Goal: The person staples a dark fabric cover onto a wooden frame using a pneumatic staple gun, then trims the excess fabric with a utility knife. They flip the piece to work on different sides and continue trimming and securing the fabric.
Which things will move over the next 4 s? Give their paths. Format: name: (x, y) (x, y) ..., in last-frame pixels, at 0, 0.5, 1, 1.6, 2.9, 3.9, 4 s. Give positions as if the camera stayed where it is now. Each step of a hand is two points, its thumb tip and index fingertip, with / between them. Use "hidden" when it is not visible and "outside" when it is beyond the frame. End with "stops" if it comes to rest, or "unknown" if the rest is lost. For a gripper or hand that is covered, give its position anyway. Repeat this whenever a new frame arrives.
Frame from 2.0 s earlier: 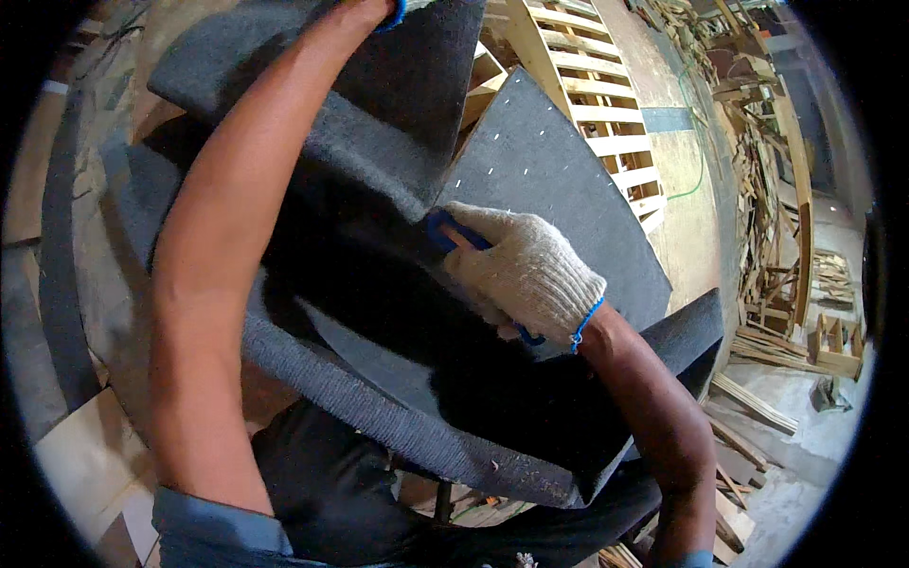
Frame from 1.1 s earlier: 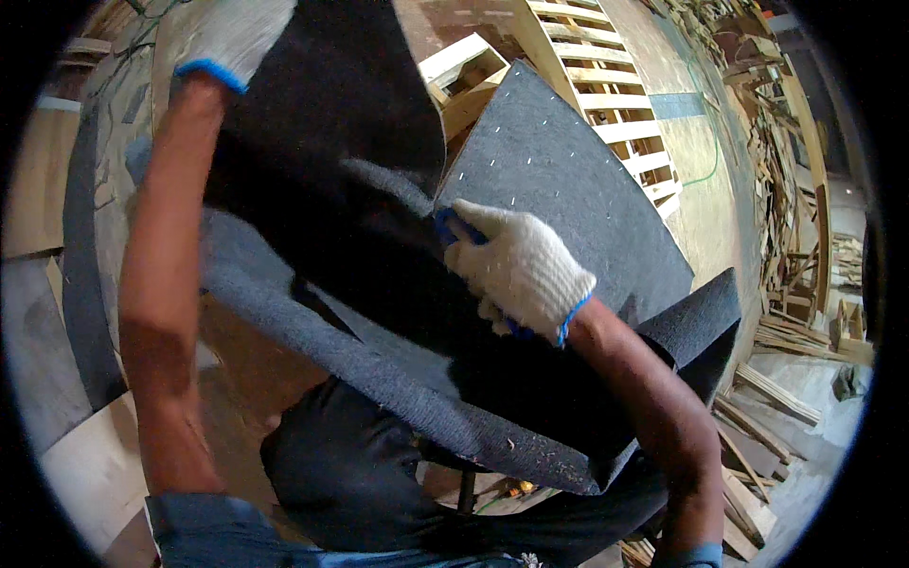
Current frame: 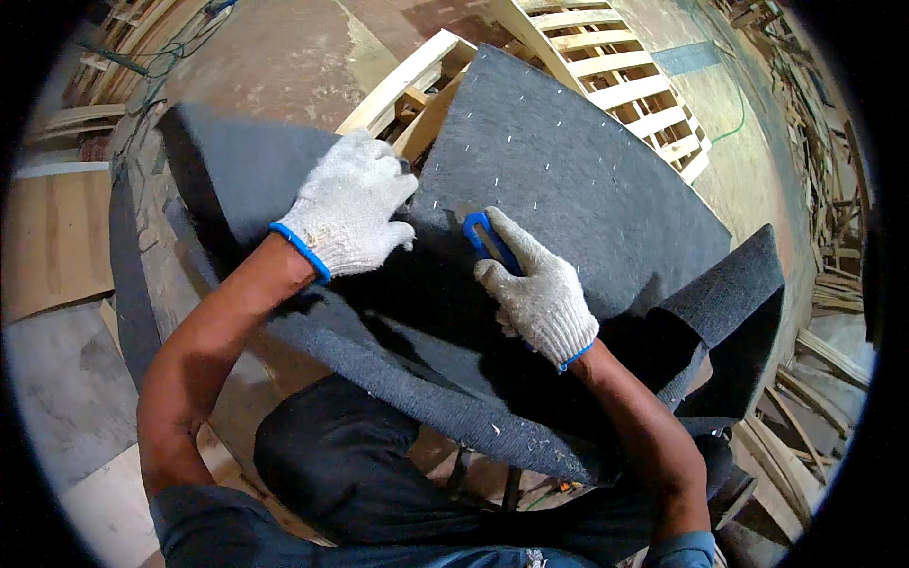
blue utility knife: (493, 248) (485, 240) (463, 250) (437, 250) (452, 217) (436, 213) (436, 213)
large dark gray fabric sheet: (405, 327) (407, 327) (404, 317) (406, 320) (408, 321) (423, 318) (425, 318)
left hand: (399, 230)/(403, 185) (391, 213)/(411, 162) (379, 219)/(384, 207) stops
right hand: (483, 267)/(494, 219) (473, 262)/(488, 217) (459, 275)/(461, 214) (441, 275)/(442, 216) (490, 238)/(448, 194) (482, 218)/(441, 192) (481, 218)/(440, 193)

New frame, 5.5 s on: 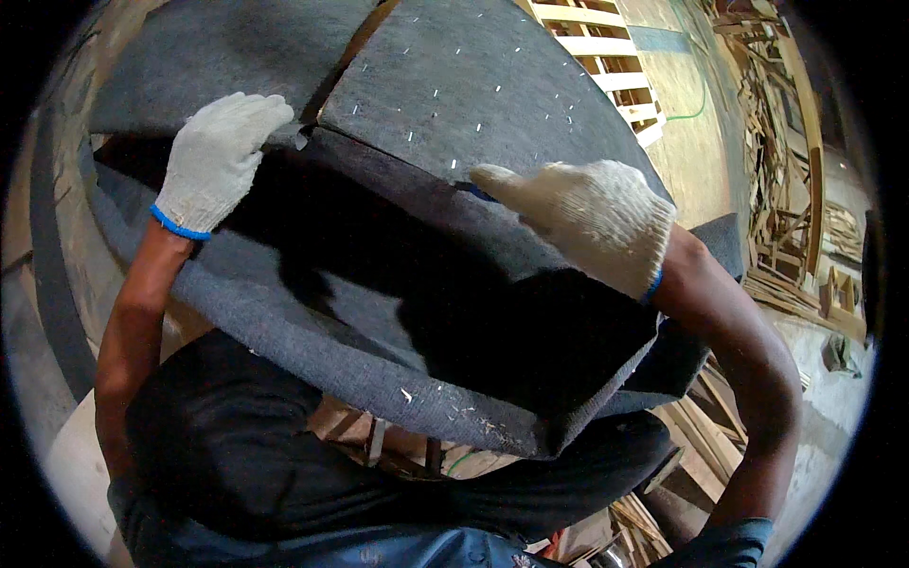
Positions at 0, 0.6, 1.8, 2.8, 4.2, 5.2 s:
blue utility knife: (479, 192) (500, 188) (488, 201) (642, 207) (578, 257) (568, 251)
large dark gray fabric sheet: (398, 284) (401, 289) (408, 299) (467, 323) (468, 337) (466, 333)
left hand: (242, 140)/(279, 108) (318, 190)/(304, 169) (336, 196)/(345, 180) (395, 246)/(387, 204) (499, 251)/(476, 237) (496, 248)/(475, 235)
right hand: (543, 214)/(502, 180) (553, 222)/(507, 165) (541, 218)/(507, 186) (653, 231)/(645, 190) (594, 284)/(584, 242) (586, 273)/(576, 237)

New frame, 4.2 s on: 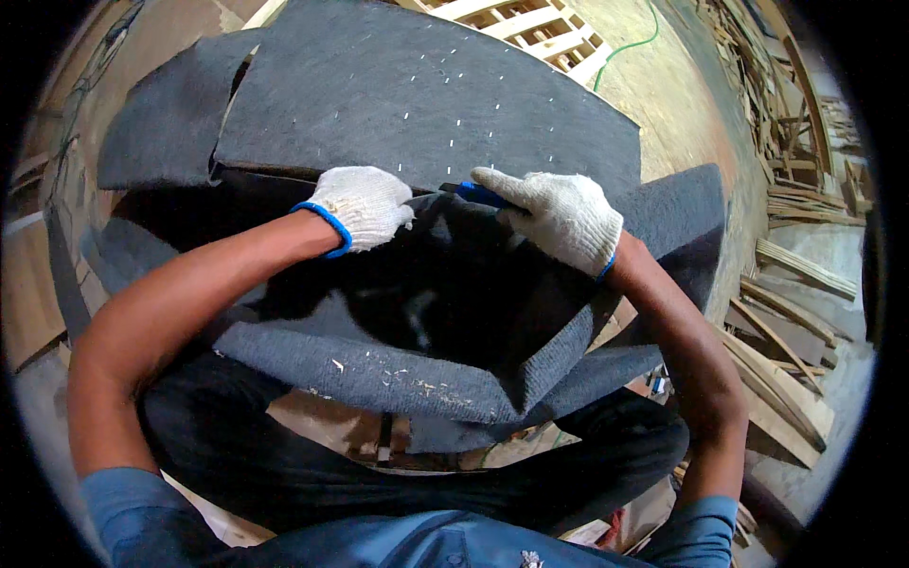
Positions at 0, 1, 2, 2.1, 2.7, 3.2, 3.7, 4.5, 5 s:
blue utility knife: (483, 195) (469, 193) (463, 192) (462, 193) (536, 223) (537, 222) (534, 220) (577, 234) (618, 248)
large dark gray fabric sheet: (405, 305) (402, 301) (401, 307) (402, 308) (410, 314) (428, 317) (434, 321) (456, 314) (481, 324)
left hand: (407, 215)/(390, 211) (406, 214)/(390, 209) (407, 213)/(391, 210) (405, 213)/(389, 210) (403, 234)/(385, 229) (469, 238)/(454, 231) (466, 242)/(454, 235) (516, 257)/(499, 249) (507, 277)/(506, 269)
right hand: (515, 217)/(482, 177) (501, 209)/(474, 175) (504, 207)/(471, 174) (504, 205)/(471, 175) (576, 230)/(546, 208) (575, 236)/(545, 204) (567, 228)/(540, 206) (604, 245)/(581, 221) (640, 261)/(620, 238)

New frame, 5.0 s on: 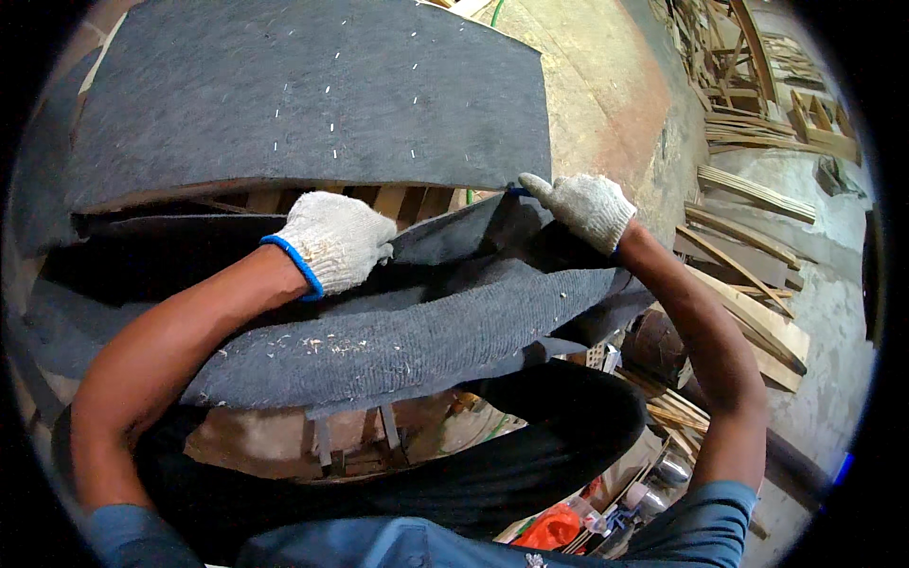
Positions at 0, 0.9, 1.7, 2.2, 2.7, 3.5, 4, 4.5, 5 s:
blue utility knife: (521, 190) (509, 239) (509, 239) hidden hidden hidden (482, 244) (479, 247) (517, 245)
fabric-covered wooden frame: (315, 102) (332, 98) (322, 104) (330, 80) (357, 34) outside (362, 2) (337, 31) (361, 15)
large dark gray fabric sheet: (355, 312) (340, 339) (340, 339) (340, 339) (340, 339) (329, 319) (310, 312) stops
left hand: (385, 249)/(386, 240) (335, 199)/(337, 207) (258, 200)/(281, 197) (217, 31)/(253, 36) outside outside outside outside outside/(470, 3)
right hand: (556, 202)/(527, 178) (543, 194)/(538, 199) (538, 179)/(512, 196) (604, 172)/(547, 195) (639, 188)/(611, 215) (515, 297)/(519, 289) (480, 256)/(481, 262) (496, 264)/(497, 262) (520, 259)/(525, 265)

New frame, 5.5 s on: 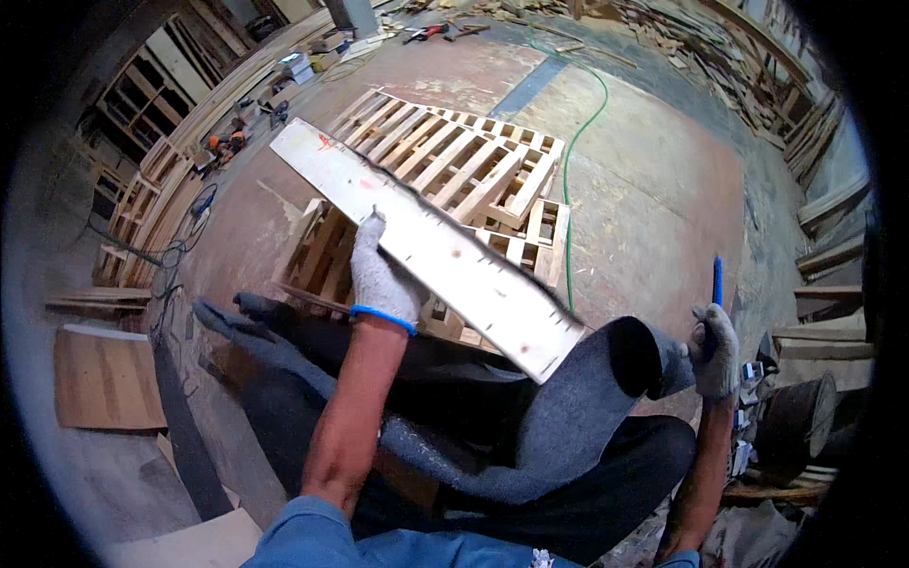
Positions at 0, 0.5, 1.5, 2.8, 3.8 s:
blue utility knife: (717, 288) (463, 254) (340, 220) (350, 208) (374, 236)
fabric-covered wooden frame: (423, 244) (352, 302) (343, 275) (336, 278) (349, 287)
left hand: (374, 216)/(398, 198) (314, 285)/(344, 271) (349, 302)/(368, 288) (324, 294)/(358, 280) (325, 295)/(362, 277)
right hand: (717, 310)/(703, 317) (468, 244)/(467, 257) (310, 211)/(350, 220) (345, 208)/(355, 204) (357, 226)/(393, 224)

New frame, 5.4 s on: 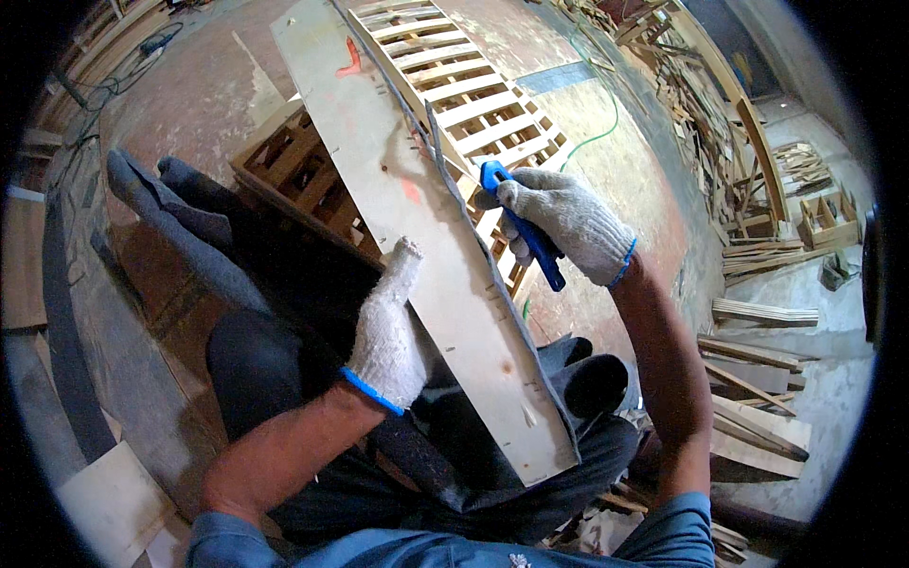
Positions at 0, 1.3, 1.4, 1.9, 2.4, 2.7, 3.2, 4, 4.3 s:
blue utility knife: (521, 223) (480, 202) (483, 214) (488, 229) (494, 238) (503, 264) (516, 279) (495, 263) (501, 278)
fabric-covered wooden frame: (433, 241) (435, 243) (433, 244) (433, 247) (439, 246) (435, 253) (437, 257) stops
right hand: (504, 177)/(492, 205) (482, 188)/(509, 209) (483, 199)/(508, 217) (494, 215)/(516, 232) (495, 223)/(518, 238) (506, 247)/(523, 259) (523, 258)/(530, 277) (516, 254)/(531, 263) (520, 275)/(541, 284)

